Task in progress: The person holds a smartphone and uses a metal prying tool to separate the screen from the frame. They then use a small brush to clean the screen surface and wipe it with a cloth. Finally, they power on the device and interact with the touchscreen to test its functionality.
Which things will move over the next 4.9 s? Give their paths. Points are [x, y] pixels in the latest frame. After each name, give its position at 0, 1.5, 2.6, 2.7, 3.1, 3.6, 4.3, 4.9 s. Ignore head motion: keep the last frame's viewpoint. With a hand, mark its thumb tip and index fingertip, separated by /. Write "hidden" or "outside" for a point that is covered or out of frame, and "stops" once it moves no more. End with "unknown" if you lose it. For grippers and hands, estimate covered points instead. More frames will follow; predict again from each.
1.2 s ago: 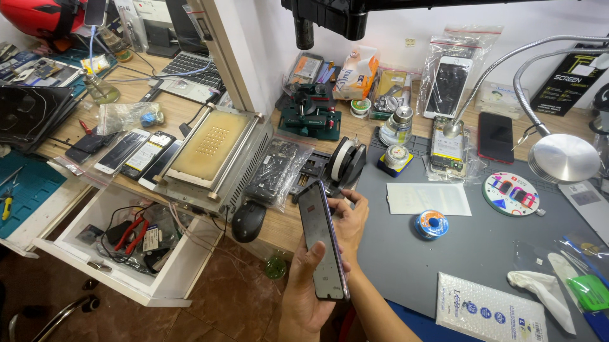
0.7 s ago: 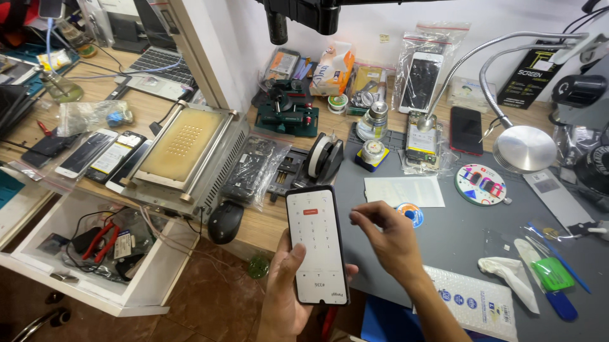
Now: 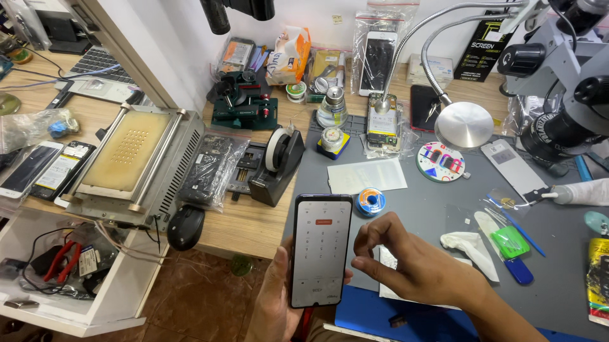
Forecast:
dark smartphone with dial-pad screen: [320, 251] [323, 248] [367, 260] [373, 265] [369, 273] [379, 278] [377, 281] [382, 285]
left hand: [280, 250]/[321, 233] [289, 246]/[331, 230] [325, 247]/[366, 233] [348, 254]/[372, 235] [384, 287]/[358, 232] [386, 295]/[384, 243] [377, 289]/[397, 274] [390, 301]/[388, 247]
right hand: [363, 268]/[367, 251] [358, 260]/[363, 268] [397, 235]/[380, 235] [396, 241]/[380, 236] [393, 255]/[379, 242] [394, 257]/[388, 238] [392, 255]/[389, 238] [400, 261]/[394, 246]

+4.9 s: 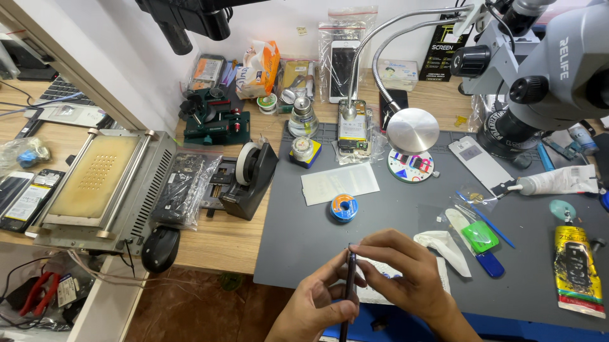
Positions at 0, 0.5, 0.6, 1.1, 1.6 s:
dark smartphone with dial-pad screen: [348, 293] [348, 290] [348, 291] [347, 289] [288, 263]
left hand: [355, 308]/[358, 253] [366, 313]/[348, 249] [366, 315]/[348, 250] [364, 307]/[346, 248] [264, 254]/[270, 235]
right hand: [363, 268]/[356, 253] [368, 270]/[364, 260] [370, 266]/[365, 260] [373, 265]/[368, 245] [366, 238]/[363, 248]

